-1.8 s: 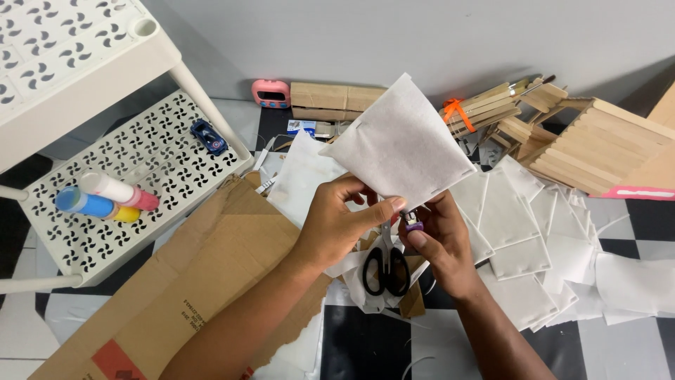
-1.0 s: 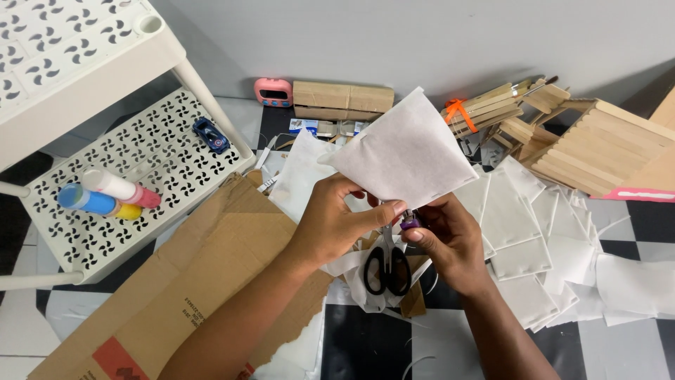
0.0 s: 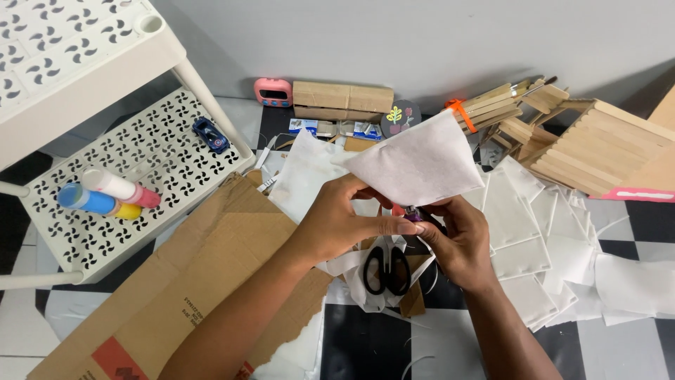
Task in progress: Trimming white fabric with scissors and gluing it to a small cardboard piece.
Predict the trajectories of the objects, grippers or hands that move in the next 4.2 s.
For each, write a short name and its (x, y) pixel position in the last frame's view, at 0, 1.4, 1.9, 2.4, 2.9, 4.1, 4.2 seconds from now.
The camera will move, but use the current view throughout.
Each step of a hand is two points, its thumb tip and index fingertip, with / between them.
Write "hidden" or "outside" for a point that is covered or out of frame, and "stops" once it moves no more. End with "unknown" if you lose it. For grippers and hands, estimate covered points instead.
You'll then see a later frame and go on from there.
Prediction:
white fabric-covered cardboard square: (420, 164) (409, 165) (407, 158) (384, 151) (366, 162) (411, 222) (416, 228)
small purple stapler: (421, 217) (464, 199) (468, 198) (431, 221) (436, 222) (483, 201) (479, 202)
left hand: (412, 229)/(397, 208) (356, 173)/(376, 145) (402, 210)/(401, 194) (399, 194)/(387, 182) (399, 205)/(392, 194) (374, 196)/(395, 192) (363, 178)/(401, 198)
right hand: (410, 227)/(416, 204) (430, 193)/(439, 187) (430, 190)/(438, 179) (392, 210)/(411, 196) (404, 203)/(412, 195) (441, 188)/(450, 181) (433, 193)/(441, 185)

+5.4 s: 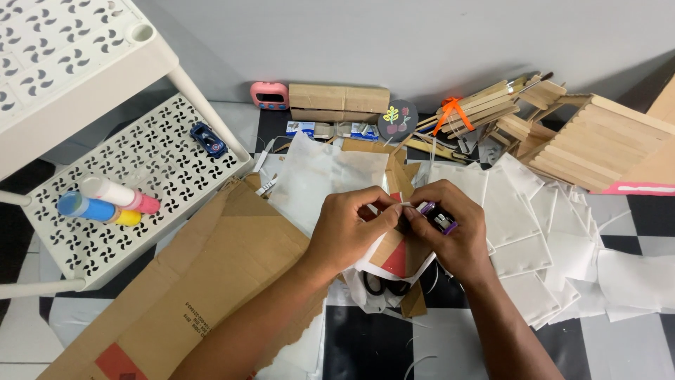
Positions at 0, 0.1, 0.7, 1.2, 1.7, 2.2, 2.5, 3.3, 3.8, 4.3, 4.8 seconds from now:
white fabric-covered cardboard square: (398, 241) (397, 243) (400, 236) (401, 240) (401, 248) (400, 246) (398, 247) (391, 226) (420, 194) (422, 212) (417, 220)
small purple stapler: (437, 217) (437, 220) (425, 230) (442, 215) (446, 215) (445, 215) (436, 226) (411, 237) (418, 243) (431, 231) (422, 238)
left hand: (401, 210)/(398, 211) (398, 208)/(398, 212) (399, 213)/(400, 206) (406, 216)/(399, 213) (406, 221)/(399, 217) (406, 218)/(396, 217) (400, 212)/(396, 214) (388, 200)/(394, 196) (384, 193)/(389, 183) (402, 206)/(401, 194) (399, 207)/(401, 197)
right hand: (405, 210)/(408, 202) (406, 210)/(408, 203) (412, 208)/(406, 202) (409, 210)/(412, 205) (408, 213)/(409, 212) (406, 213)/(409, 211) (406, 213)/(410, 208) (419, 216)/(401, 198) (412, 217)/(395, 191) (417, 199)/(408, 196) (409, 203)/(405, 203)

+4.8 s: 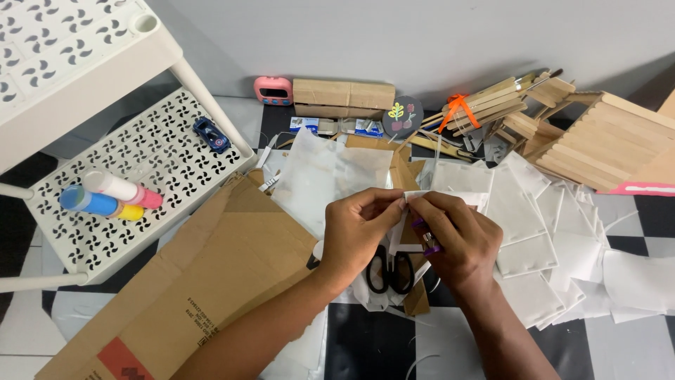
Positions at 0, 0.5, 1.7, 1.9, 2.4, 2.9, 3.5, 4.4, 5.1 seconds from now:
white fabric-covered cardboard square: (422, 218) (426, 210) (402, 218) (394, 216) (385, 213) stops
small purple stapler: (427, 236) (427, 234) (475, 231) (465, 227) (426, 215) (430, 218) (425, 223) (422, 228) (413, 228)
left hand: (404, 205)/(406, 195) (404, 205)/(409, 189) (414, 216)/(414, 209) (409, 215)/(409, 207) (397, 207)/(400, 204) (399, 204)/(400, 199) (402, 203)/(387, 212) (401, 206)/(399, 215) (400, 235)/(395, 213)
right hand: (415, 201)/(410, 201) (411, 202)/(413, 200) (424, 215)/(432, 210) (417, 218)/(431, 199) (404, 233)/(415, 195) (406, 229)/(418, 199) (408, 235)/(412, 210) (409, 237)/(408, 215) (410, 232)/(412, 217)

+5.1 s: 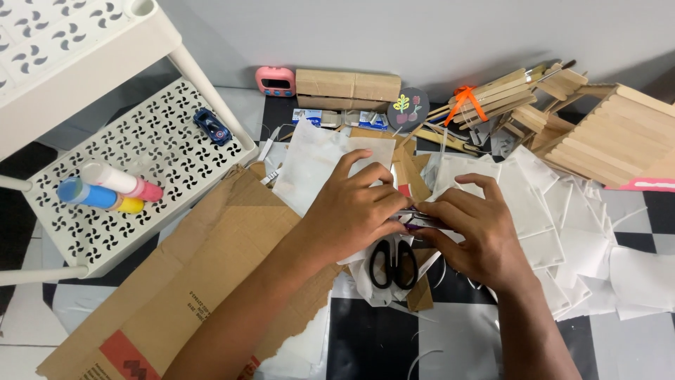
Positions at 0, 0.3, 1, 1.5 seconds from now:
small purple stapler: (420, 221) (420, 221) (458, 195) (473, 180)
left hand: (406, 228)/(402, 205) (407, 218)/(399, 207) (387, 178)/(387, 162) (382, 193)/(382, 171)
right hand: (417, 226)/(419, 209) (420, 222)/(417, 211) (434, 200)/(442, 188) (444, 183)/(455, 170)

